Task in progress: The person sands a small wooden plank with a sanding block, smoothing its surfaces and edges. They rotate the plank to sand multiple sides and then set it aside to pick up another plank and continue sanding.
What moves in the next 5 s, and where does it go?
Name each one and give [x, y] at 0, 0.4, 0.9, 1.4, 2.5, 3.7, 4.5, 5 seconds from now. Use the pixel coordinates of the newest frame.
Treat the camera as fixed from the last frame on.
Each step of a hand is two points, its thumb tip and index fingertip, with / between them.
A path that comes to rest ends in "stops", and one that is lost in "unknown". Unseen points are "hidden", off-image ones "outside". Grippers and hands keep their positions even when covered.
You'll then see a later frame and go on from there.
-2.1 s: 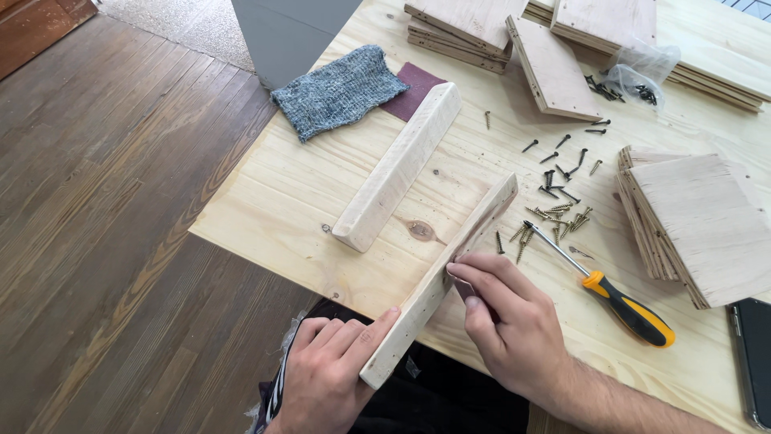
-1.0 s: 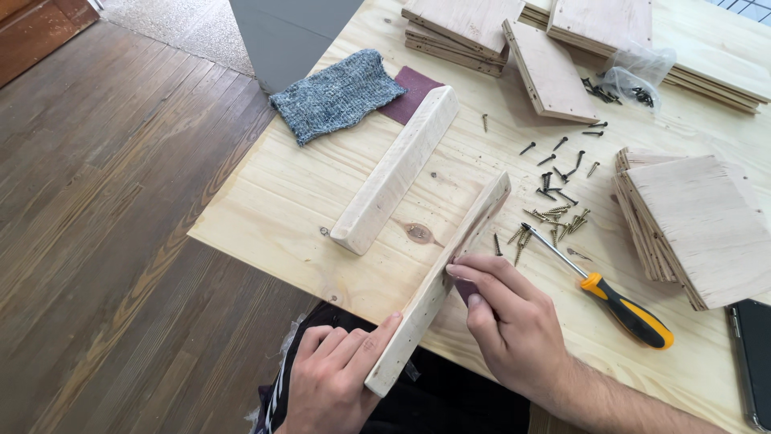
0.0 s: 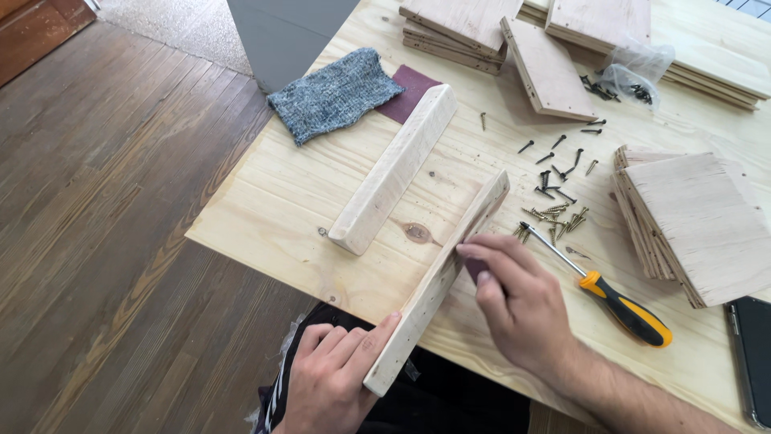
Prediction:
folded maroon sandpaper: [476, 268] [462, 285] [473, 271] [467, 275] [459, 282] [475, 260] [490, 234] [484, 240]
right hand: [484, 279]/[457, 257] [477, 286]/[450, 266] [484, 278]/[456, 259] [480, 278]/[452, 259] [478, 281]/[450, 259] [490, 258]/[466, 234] [501, 243]/[476, 221] [498, 245]/[475, 222]

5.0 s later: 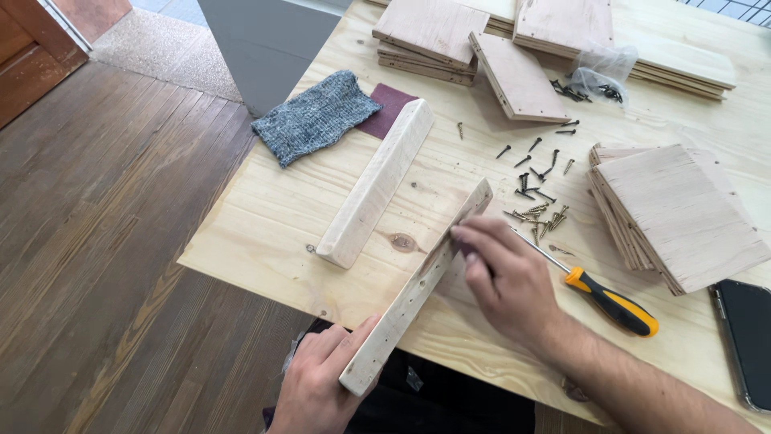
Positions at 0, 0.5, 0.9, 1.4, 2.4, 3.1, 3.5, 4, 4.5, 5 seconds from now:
narrow wooden plank with holes: [417, 287] [418, 287] [420, 285] [419, 287] [419, 289] [418, 288] [419, 289] [418, 289] [420, 286] [401, 281]
folded maroon sandpaper: [465, 246] [465, 247] [476, 237] [463, 258] [442, 287] [439, 290] [449, 280] [443, 289] [472, 242] [488, 240]
left hand: [376, 359]/[377, 315] [376, 359]/[377, 317] [376, 361]/[377, 317] [376, 359]/[377, 317] [377, 359]/[378, 317] [376, 360]/[377, 316] [376, 361]/[377, 319] [376, 359]/[379, 317] [375, 361]/[376, 318] [361, 361]/[352, 315]
right hand: [478, 250]/[455, 229] [478, 252]/[455, 231] [485, 248]/[459, 228] [475, 262]/[453, 237] [456, 291]/[434, 266] [458, 292]/[431, 268] [462, 284]/[436, 264] [458, 292]/[434, 272] [482, 249]/[458, 231] [484, 241]/[468, 217]

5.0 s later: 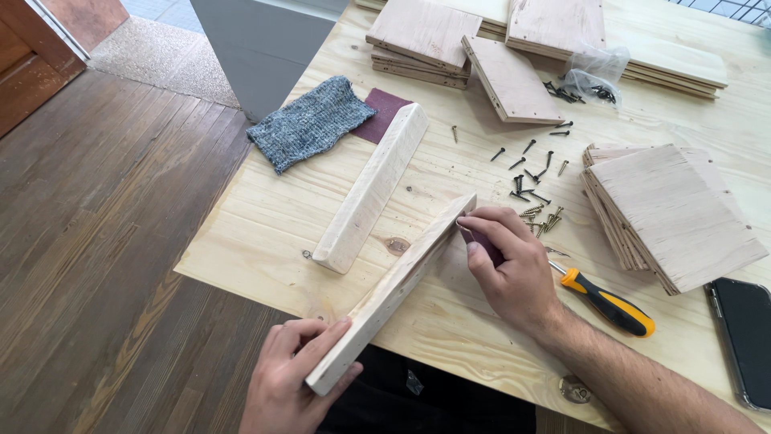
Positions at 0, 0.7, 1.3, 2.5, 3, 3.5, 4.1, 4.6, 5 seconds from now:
narrow wooden plank with holes: [395, 287] [379, 284] [380, 285] [372, 280] [367, 275] stops
folded maroon sandpaper: [481, 245] [475, 241] [464, 246] [463, 215] [448, 228] [461, 205] [446, 222] [465, 198] [451, 214]
left hand: [356, 368]/[347, 322] [347, 361]/[317, 315] [351, 349]/[334, 311] [343, 347]/[330, 315] [337, 341]/[321, 311] [340, 343]/[324, 313] stops
right hand: [477, 245]/[461, 222] [461, 251]/[456, 216] [452, 263]/[449, 218] [438, 247]/[438, 212] [432, 247]/[427, 220] [436, 233]/[433, 211] [433, 240]/[424, 217] [444, 226]/[439, 200] [441, 230]/[432, 207]

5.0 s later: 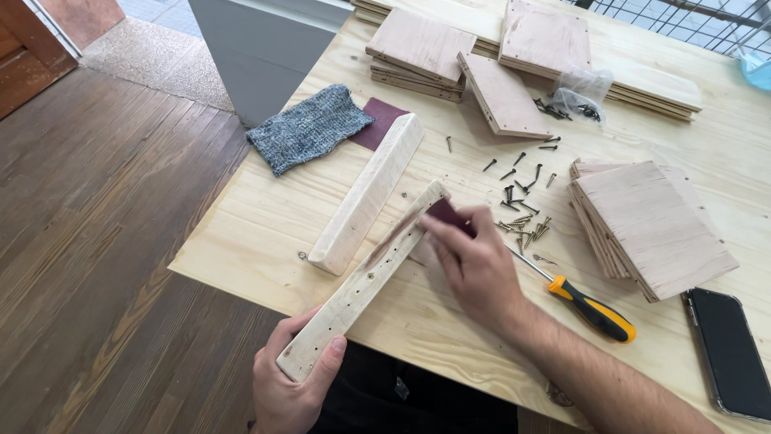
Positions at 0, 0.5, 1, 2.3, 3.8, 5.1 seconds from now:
narrow wooden plank with holes: [367, 276] [370, 276] [374, 278] [378, 286] [388, 288] [389, 287]
folded maroon sandpaper: [448, 219] [455, 207] [458, 208] [410, 275] [435, 241] [422, 269]
left hand: [341, 339]/[326, 312] [343, 344]/[326, 316] [348, 346]/[329, 319] [366, 352]/[342, 321] [378, 357]/[354, 327] [377, 353]/[354, 323]
right hand: [438, 235]/[430, 212] [442, 228]/[432, 207] [437, 234]/[431, 212] [396, 304]/[386, 274] [416, 271]/[405, 248] [406, 292]/[397, 268]

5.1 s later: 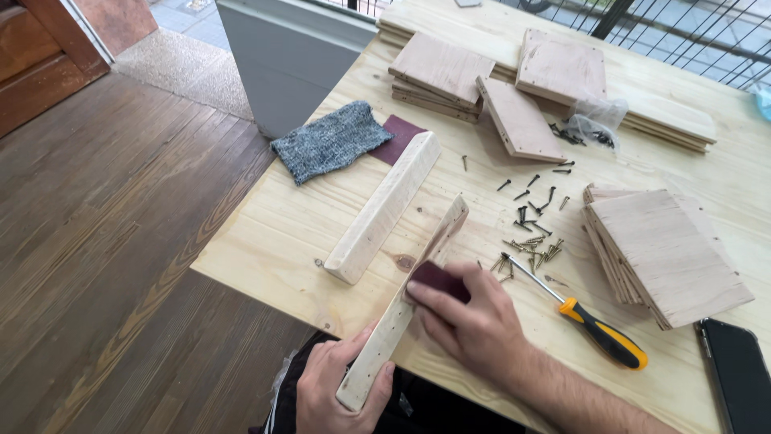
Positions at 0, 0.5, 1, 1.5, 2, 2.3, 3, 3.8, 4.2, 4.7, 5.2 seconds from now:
narrow wooden plank with holes: [405, 299] [410, 306] [389, 290] [395, 285] [411, 286] [413, 286] [416, 287] [418, 292] stops
folded maroon sandpaper: [438, 283] [470, 250] [499, 251] [485, 234] [459, 265] [474, 244] [473, 237] [439, 268] [437, 273] [448, 261] [442, 273]
left hand: [390, 364]/[369, 332] [390, 366]/[373, 331] [356, 356]/[325, 302] [376, 338]/[358, 287] [402, 334]/[403, 278] [403, 333]/[405, 277] [404, 336]/[406, 282] [389, 333]/[410, 283] [400, 327]/[407, 282] [393, 332]/[408, 283] [388, 333]/[410, 284]
right hand: [421, 305]/[414, 281] [459, 266]/[462, 231] [512, 234]/[491, 224] [474, 249]/[475, 224] [448, 280]/[449, 254] [462, 263]/[460, 240] [471, 256]/[476, 263] [440, 289]/[435, 265] [439, 289]/[434, 269] [446, 280]/[453, 291] [448, 283]/[458, 299]

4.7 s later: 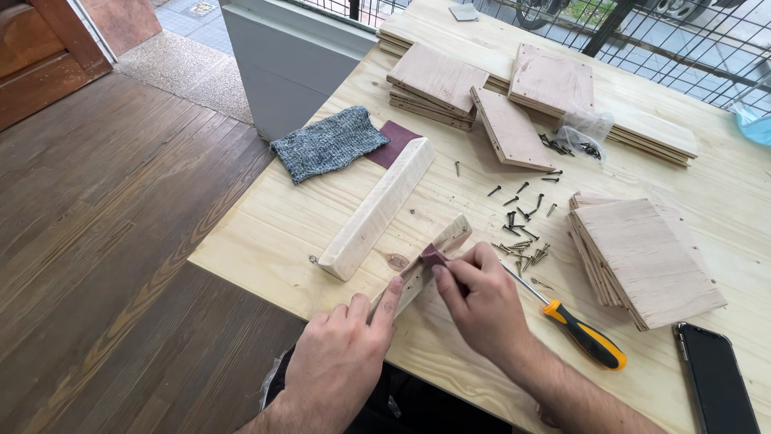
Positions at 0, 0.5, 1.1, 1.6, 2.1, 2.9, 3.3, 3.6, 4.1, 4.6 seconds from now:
narrow wooden plank with holes: [406, 288] [407, 289] [406, 290] [407, 290] [402, 287] [404, 283] [392, 301] [400, 309] [414, 269] [424, 262]
folded maroon sandpaper: [436, 259] [430, 271] [441, 255] [438, 261] [467, 234] [471, 239] [490, 239] [465, 258] [444, 278] [462, 240]
left hand: [381, 326]/[397, 279] [376, 327]/[399, 279] [388, 326]/[400, 281] [388, 325]/[400, 277] [393, 333]/[395, 277] [393, 328]/[387, 269] [376, 329]/[368, 277] [385, 325]/[391, 287] [383, 262]/[401, 246] [423, 265]/[414, 243]
right hand: [434, 277]/[441, 288] [435, 280]/[445, 297] [444, 267]/[455, 286] [443, 270]/[453, 280] [463, 251]/[463, 226] [459, 254]/[464, 224] [482, 247]/[490, 212] [456, 275]/[459, 229] [432, 303]/[426, 262] [457, 258]/[446, 231]

